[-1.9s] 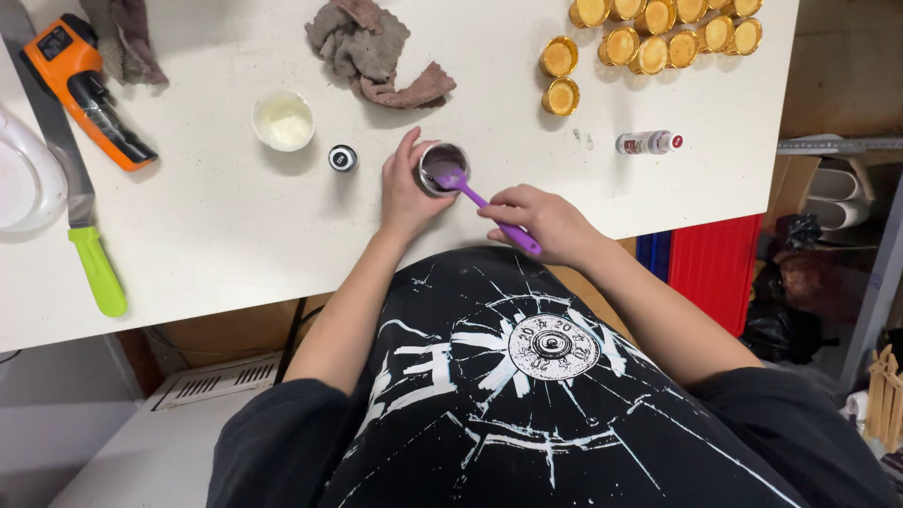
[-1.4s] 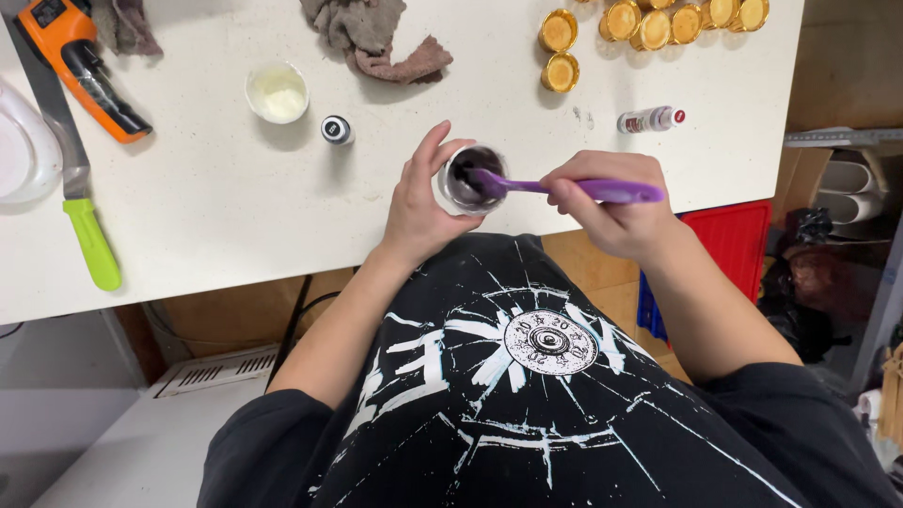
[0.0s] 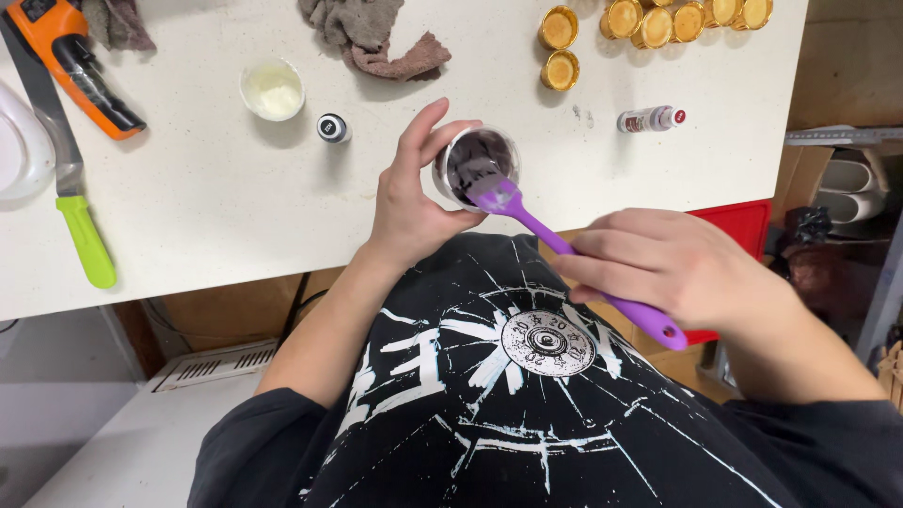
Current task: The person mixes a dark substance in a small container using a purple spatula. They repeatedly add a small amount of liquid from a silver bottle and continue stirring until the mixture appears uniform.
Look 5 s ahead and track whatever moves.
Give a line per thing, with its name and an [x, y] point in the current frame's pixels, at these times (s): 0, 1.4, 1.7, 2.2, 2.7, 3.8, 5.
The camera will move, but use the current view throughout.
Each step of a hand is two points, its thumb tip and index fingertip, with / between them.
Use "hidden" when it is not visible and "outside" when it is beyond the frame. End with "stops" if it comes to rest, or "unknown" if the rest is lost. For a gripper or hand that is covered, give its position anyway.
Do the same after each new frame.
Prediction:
small white cup of dark mixture: [477, 168] [462, 168] [477, 175] [493, 179] [492, 175] [496, 173] [490, 169]
purple spatula: [576, 260] [693, 180] [620, 215] [596, 195] [613, 180] [596, 176] [590, 178]
left hand: [494, 207]/[442, 103] [493, 198]/[409, 117] [496, 205]/[430, 118] [517, 212]/[455, 121] [514, 208]/[454, 114] [510, 204]/[462, 119] [509, 196]/[462, 114]
right hand: [573, 298]/[555, 262] [743, 162]/[707, 176] [625, 232]/[625, 215] [593, 189]/[581, 198] [604, 168]/[593, 177] [588, 161]/[576, 171] [575, 173]/[572, 182]

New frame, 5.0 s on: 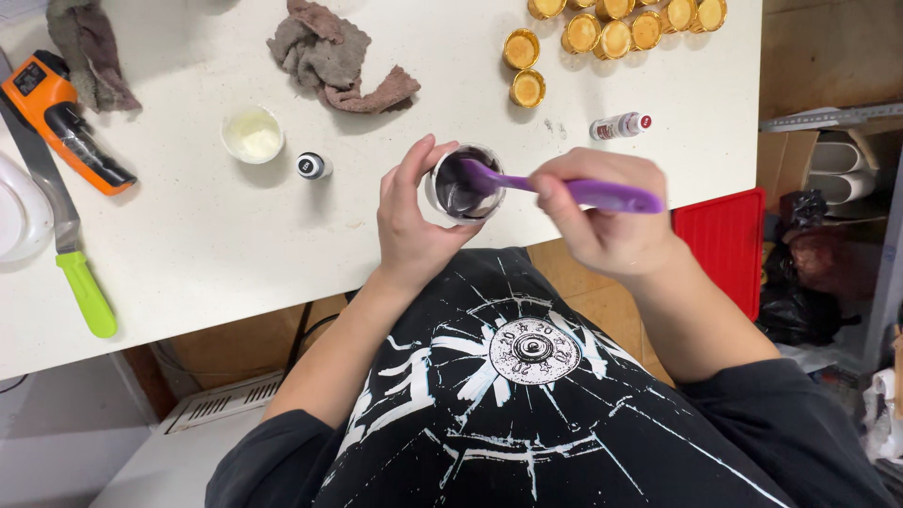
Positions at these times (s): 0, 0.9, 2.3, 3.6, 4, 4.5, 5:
small white cup of dark mixture: [466, 185] [455, 183] [484, 197] [481, 193] [481, 192] [473, 189] [471, 190]
purple spatula: [557, 188] [592, 175] [581, 232] [586, 191] [592, 192] [578, 186] [565, 186]
left hand: [489, 208]/[431, 136] [486, 200]/[420, 139] [505, 227]/[445, 139] [501, 220]/[446, 140] [500, 221]/[447, 142] [490, 219]/[440, 139] [491, 220]/[440, 140]
right hand: [543, 184]/[541, 192] [589, 154]/[576, 168] [560, 254]/[563, 234] [582, 182]/[573, 191] [571, 177]/[565, 188] [559, 177]/[553, 187] [545, 185]/[551, 193]

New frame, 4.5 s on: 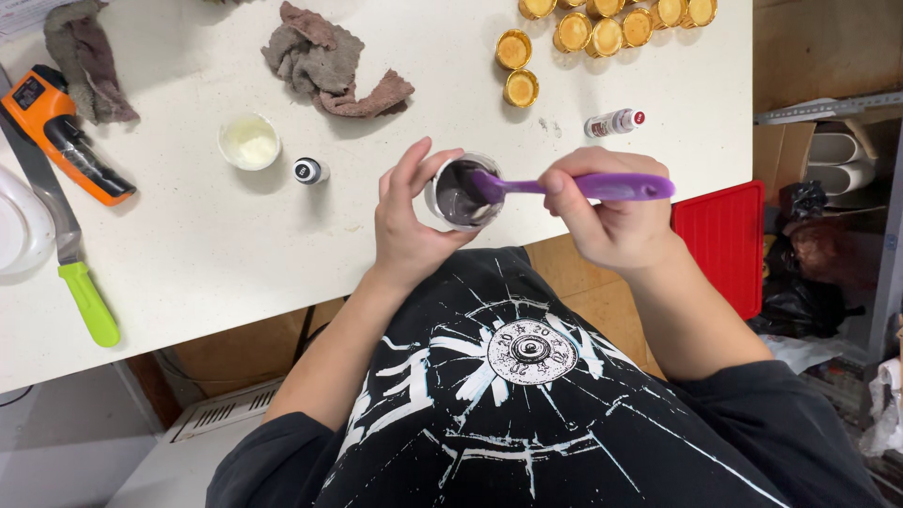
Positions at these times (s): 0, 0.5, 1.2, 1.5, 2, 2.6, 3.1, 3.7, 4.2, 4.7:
small white cup of dark mixture: [466, 192] [464, 193] [466, 186] [472, 191] [467, 190] [469, 194] [470, 192] [474, 180] [468, 174] [477, 188]
purple spatula: [567, 186] [554, 187] [596, 203] [586, 158] [565, 208] [593, 154] [615, 164] [581, 265] [623, 283] [662, 199]
left hand: [484, 222]/[431, 143] [485, 222]/[431, 144] [481, 217]/[429, 141] [487, 215]/[436, 149] [482, 216]/[428, 142] [489, 213]/[433, 150] [499, 219]/[424, 140] [501, 219]/[426, 127] [497, 212]/[418, 118] [504, 212]/[428, 144]
right hand: [548, 178]/[543, 188] [534, 187]/[541, 194] [575, 182]/[572, 195] [567, 154]/[563, 163] [542, 237]/[549, 218] [607, 122]/[589, 146] [677, 135]/[643, 166] [577, 304]/[569, 269] [626, 341]/[616, 291] [692, 190]/[668, 192]

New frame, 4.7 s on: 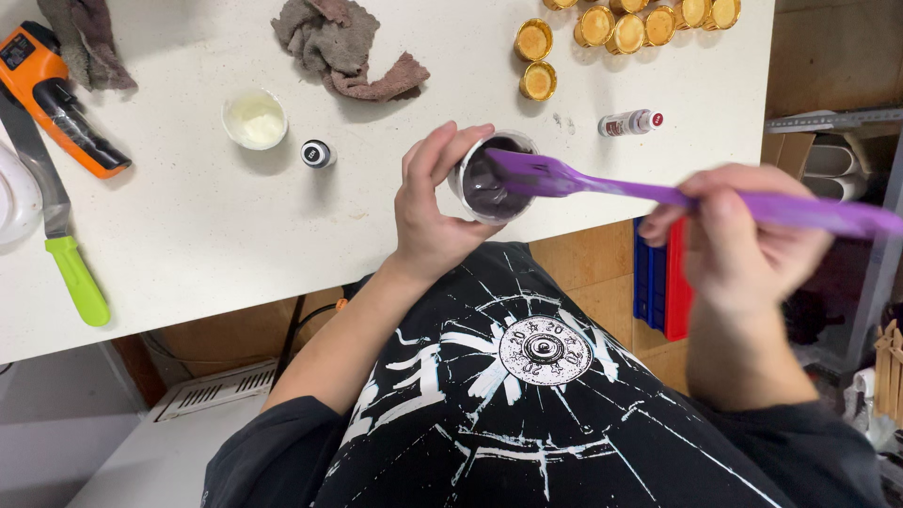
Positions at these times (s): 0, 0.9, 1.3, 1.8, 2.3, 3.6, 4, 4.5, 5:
small white cup of dark mixture: [495, 178] [491, 187] [490, 188] [498, 195] [503, 199] [540, 181] [560, 185] [561, 184] [548, 195]
purple spatula: [689, 199] [695, 208] [646, 215] [619, 226] [606, 219] [653, 126] [714, 181] [708, 142] [671, 158]
left hand: [519, 204]/[450, 127] [513, 213]/[443, 142] [510, 210]/[450, 141] [517, 226]/[452, 142] [521, 229]/[469, 140] [566, 200]/[504, 142] [580, 209]/[524, 135] [581, 204]/[524, 158] [570, 216]/[504, 170]
right hand: [721, 191]/[694, 192] [727, 208]/[712, 206] [632, 216]/[632, 211] [602, 217]/[595, 223] [580, 203]/[577, 211] [638, 119]/[631, 119] [681, 199]/[682, 188] [690, 128]/[684, 137] [696, 130]/[669, 142]

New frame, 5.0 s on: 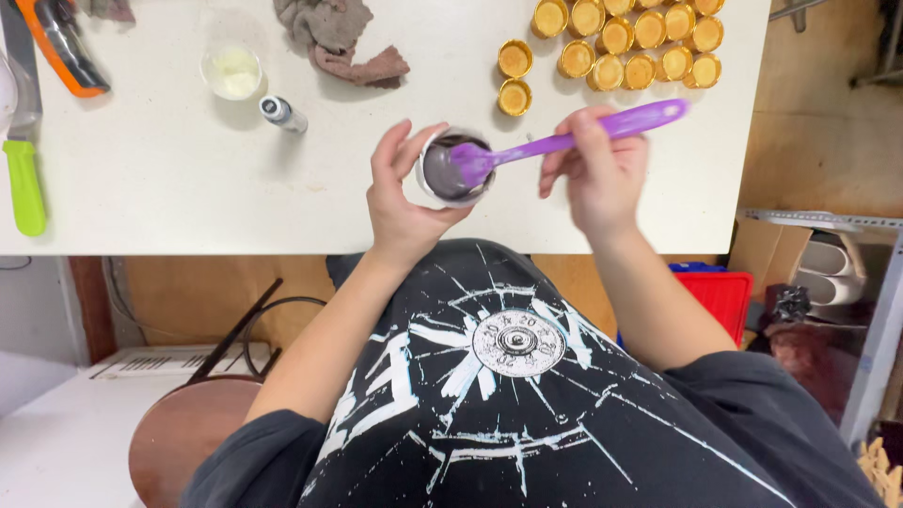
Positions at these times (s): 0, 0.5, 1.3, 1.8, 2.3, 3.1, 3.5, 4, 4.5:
small white cup of dark mixture: [456, 167] [462, 162] [415, 156] [406, 141] stops
purple spatula: [564, 141] [570, 191] [484, 145] [447, 147] [433, 151] [463, 123] stops
small silver bottle with black-labeled flip cap: [282, 114] [282, 114] [282, 114] [282, 114] [276, 118] [432, 200] [439, 207] [419, 179] [456, 151]
left hand: [478, 193]/[405, 123] [483, 193]/[405, 112] [432, 176]/[386, 115] [386, 192]/[333, 151] [301, 128]/[265, 105] [424, 210]/[406, 172] [424, 205]/[392, 197] [395, 128]/[386, 157] [304, 128]/[319, 160]
right hand: [587, 117]/[567, 129] [569, 181]/[564, 187] [498, 134]/[488, 137] [462, 158]/[462, 136] [452, 162]/[450, 143] [427, 227]/[420, 197] [429, 237]/[437, 206] [406, 209]/[410, 179] [440, 164]/[458, 146]

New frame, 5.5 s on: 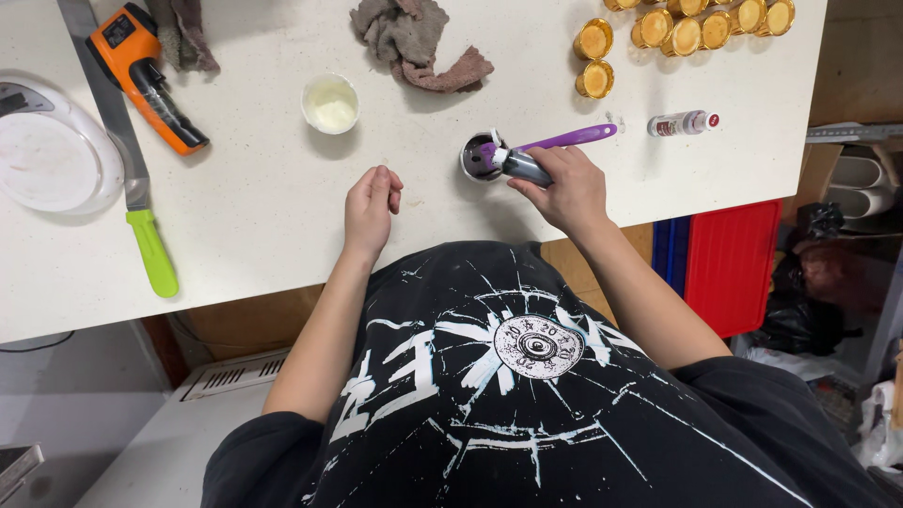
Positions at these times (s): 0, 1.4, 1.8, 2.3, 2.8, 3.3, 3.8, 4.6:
small white cup of dark mixture: [481, 157] [481, 157] [481, 157] [481, 157] [481, 157] [461, 157] [480, 181] [487, 207]
purple spatula: [545, 143] [545, 143] [545, 143] [545, 143] [518, 159] [507, 195] [568, 182] [593, 226]
small silver bottle with black-labeled flip cap: [523, 167] [506, 200] [494, 209] [408, 155] [376, 138] stops
left hand: [382, 167]/[399, 192] [513, 226]/[501, 153] [506, 211]/[500, 170] [420, 164]/[372, 112] [431, 214]/[405, 171] [478, 177]/[443, 106] [493, 212]/[455, 121] [510, 239]/[470, 146]
right hand: [509, 184]/[526, 157] [503, 220]/[483, 198] [512, 208]/[468, 207] [519, 167]/[519, 158] [516, 166]/[516, 160] [501, 215]/[497, 200] [563, 173]/[554, 181] [587, 221]/[576, 228]

